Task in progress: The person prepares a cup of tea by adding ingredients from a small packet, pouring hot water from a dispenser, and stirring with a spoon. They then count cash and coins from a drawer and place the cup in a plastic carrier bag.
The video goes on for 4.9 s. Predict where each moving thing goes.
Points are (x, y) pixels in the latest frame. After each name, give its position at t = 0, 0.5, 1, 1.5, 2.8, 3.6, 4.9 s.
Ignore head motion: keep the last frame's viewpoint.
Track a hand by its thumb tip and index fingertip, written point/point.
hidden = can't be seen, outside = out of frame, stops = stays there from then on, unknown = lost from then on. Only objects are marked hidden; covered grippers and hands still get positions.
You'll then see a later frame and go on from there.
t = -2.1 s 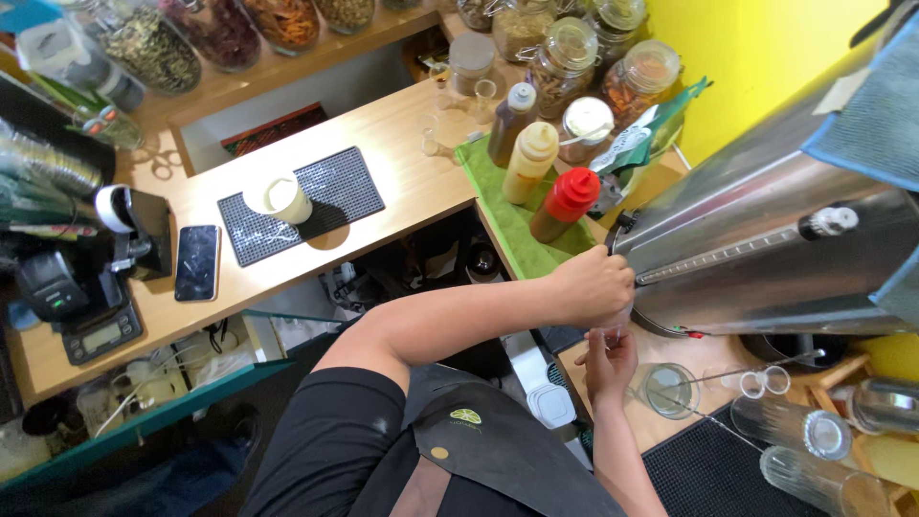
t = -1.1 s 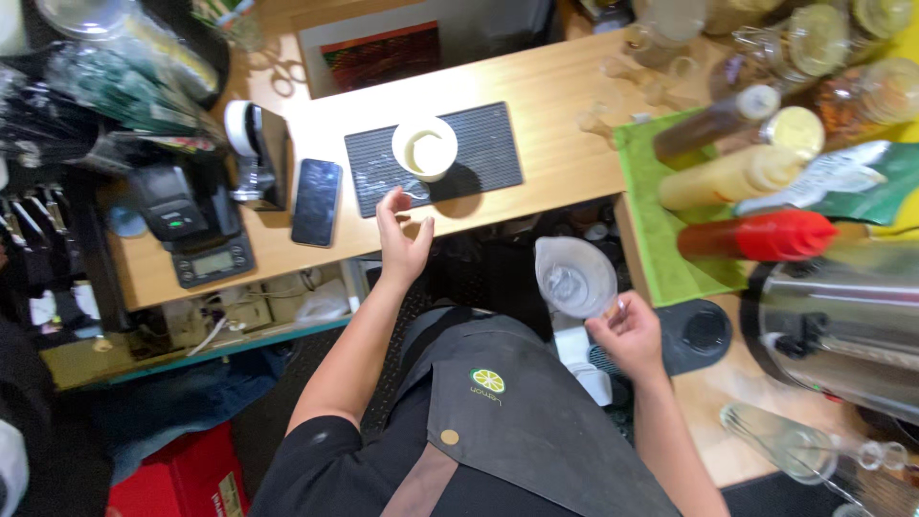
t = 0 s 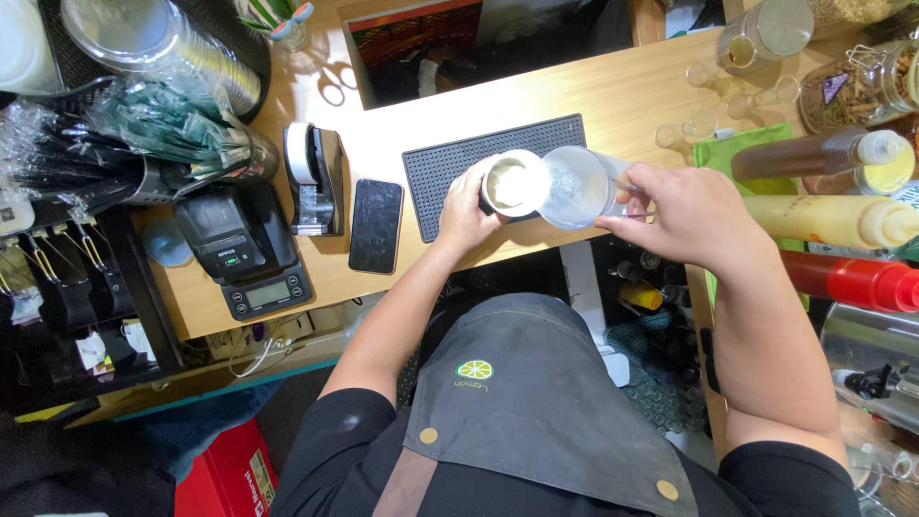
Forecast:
clear plastic measuring jug: (580, 188) (589, 180) (592, 169) (591, 164) (572, 189) (878, 440) (891, 413)
left hand: (514, 210)/(495, 157) (515, 209)/(490, 161) (513, 209)/(488, 160) (511, 210)/(485, 160) (497, 230)/(447, 176) (818, 497)/(842, 492) (778, 453)/(783, 438)
right hand: (603, 223)/(626, 196) (596, 214)/(622, 187) (593, 211)/(615, 182) (593, 214)/(613, 188) (611, 230)/(624, 220) (838, 475)/(847, 472) outside

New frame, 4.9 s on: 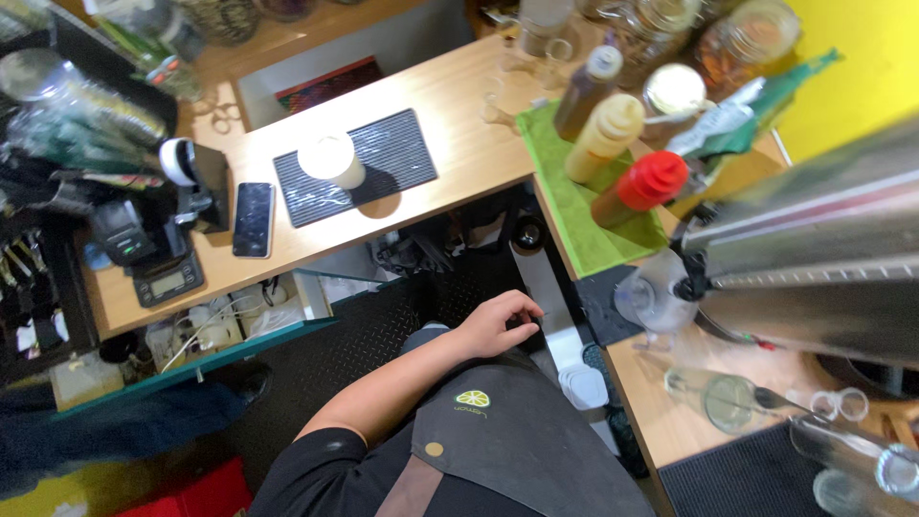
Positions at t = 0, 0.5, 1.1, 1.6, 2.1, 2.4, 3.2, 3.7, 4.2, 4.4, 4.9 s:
long metal bar spoon: (797, 409) (594, 290) (293, 91) (274, 63) (225, 39) (231, 41) (281, 49) (267, 50) (283, 64) (269, 53) (292, 54)
left hand: (533, 329)/(538, 315) (410, 260)/(411, 248) (346, 182)/(306, 141) (344, 173)/(319, 144) stops
right hand: (868, 413)/(857, 405) (659, 302)/(647, 294) (357, 100)/(356, 102) (328, 83)/(323, 88) (279, 73)/(276, 72) (277, 82)/(272, 79) (314, 76)/(320, 87) (307, 76)/(316, 86) (318, 94)/(318, 98) (313, 85)/(308, 86) (324, 83)/(327, 94)

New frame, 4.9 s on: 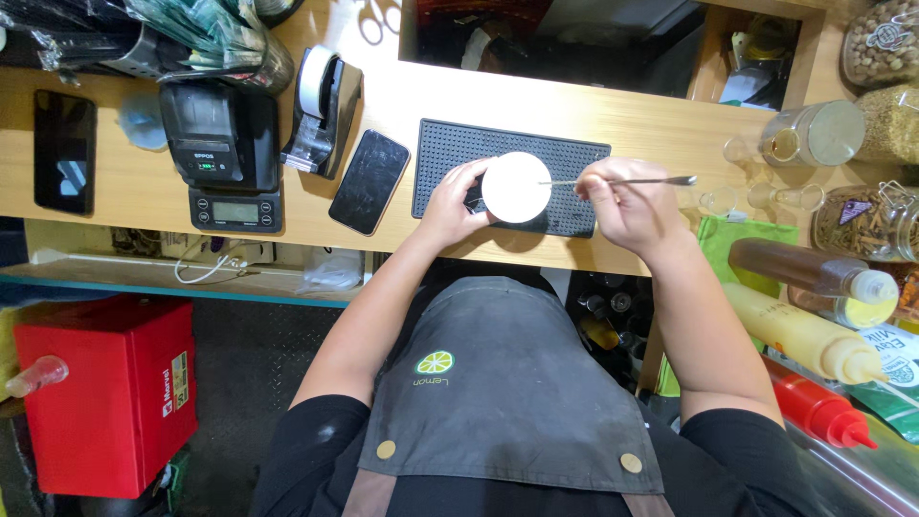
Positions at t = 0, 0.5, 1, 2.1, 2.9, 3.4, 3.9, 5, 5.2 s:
long metal bar spoon: (610, 181) (654, 220) (628, 237) (563, 184) (643, 209) (624, 232) (602, 221) (639, 179) (651, 238)
right hand: (589, 175)/(581, 187) (638, 202)/(627, 211) (603, 217)/(601, 227) (540, 188)/(531, 186) (636, 194)/(623, 195) (597, 216)/(594, 224) (580, 218)/(568, 212) (629, 168)/(619, 172) (637, 225)/(628, 220)

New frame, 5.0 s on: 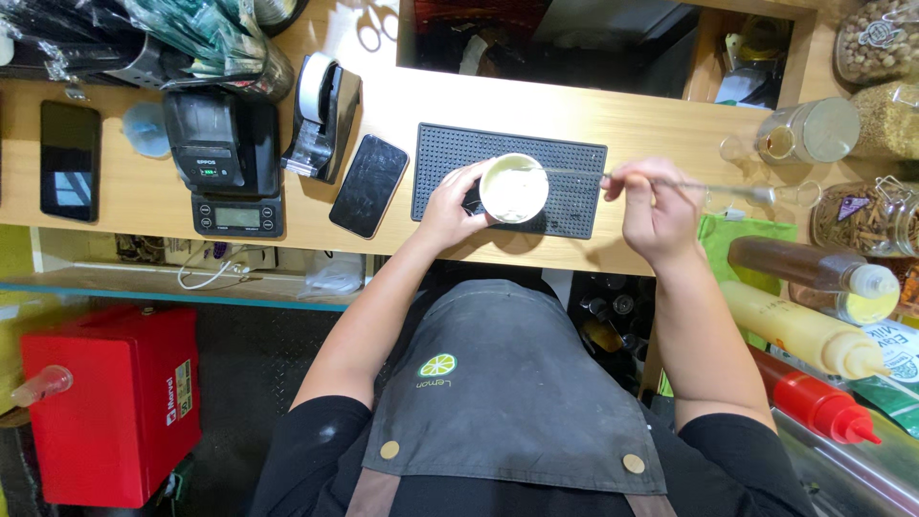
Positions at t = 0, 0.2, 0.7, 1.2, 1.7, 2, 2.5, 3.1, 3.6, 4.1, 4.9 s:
long metal bar spoon: (639, 180) (651, 237) (626, 238) (619, 219) (594, 204) (629, 174) (651, 229) (621, 256) (595, 240) (598, 248) (640, 186)
right hand: (629, 168)/(619, 173) (637, 223)/(628, 219) (600, 221)/(600, 227) (590, 211)/(590, 210) (570, 191)/(566, 193) (606, 164)/(594, 174) (636, 210)/(624, 213) (593, 235)/(590, 241) (569, 225)/(565, 226) (580, 227)/(575, 228) (625, 175)/(612, 179)

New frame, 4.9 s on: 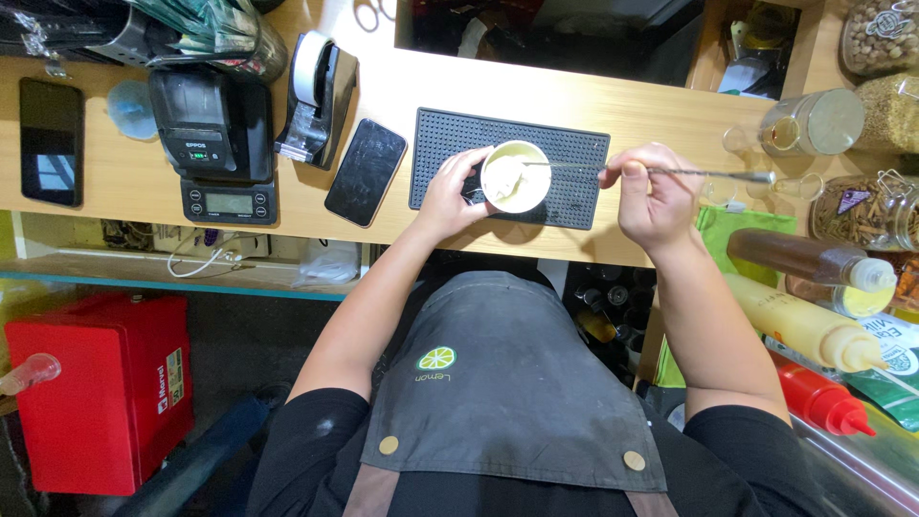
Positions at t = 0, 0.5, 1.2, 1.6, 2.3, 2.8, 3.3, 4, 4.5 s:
long metal bar spoon: (643, 169) (638, 240) (609, 211) (621, 211) (553, 191) (542, 208) (473, 278) (470, 267) (523, 252)
left hand: (504, 205)/(491, 150) (503, 204)/(489, 150) (503, 204)/(490, 150) (489, 228)/(468, 165) (262, 259)/(259, 258) (287, 195)/(276, 171) (287, 177)/(278, 151) (284, 179)/(279, 155) (276, 194)/(273, 174)
right hand: (628, 158)/(614, 163) (620, 220)/(612, 225) (579, 193)/(582, 202) (600, 205)/(582, 205) (536, 177)/(538, 181) (562, 236)/(567, 222) (460, 265)/(468, 263) (451, 238)/(451, 241) (545, 272)/(537, 255)

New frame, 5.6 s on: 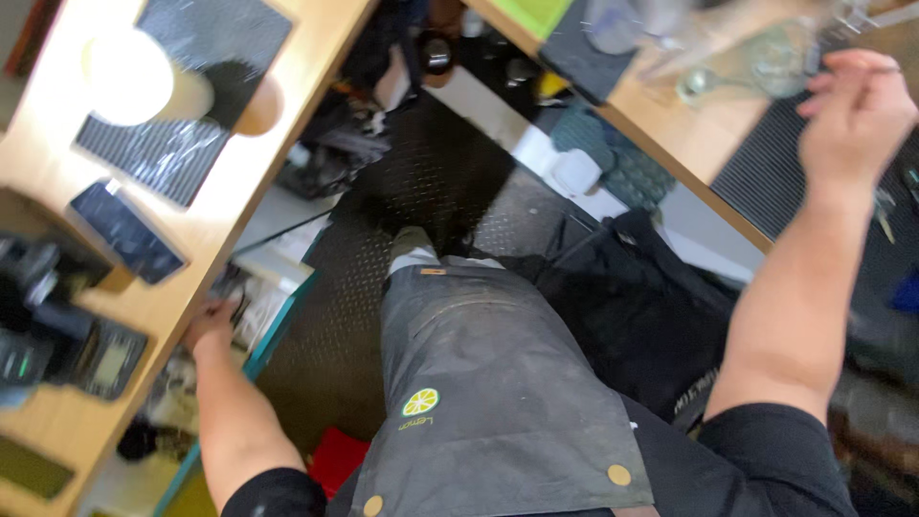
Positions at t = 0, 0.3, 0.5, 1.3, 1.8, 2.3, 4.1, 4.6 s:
round translucent sealing sheet: hidden hidden hidden (110, 359) (80, 386) (62, 393) (68, 433) (175, 327)
white plastic cup lid: hidden hidden hidden hidden hidden hidden outside (71, 279)
left hand: (244, 279)/(226, 283) (194, 286)/(181, 293) (178, 283)/(167, 287) (104, 384)/(116, 379) (85, 413)/(86, 403) (66, 412)/(54, 401) (37, 451)/(41, 442) (136, 301)/(141, 290)

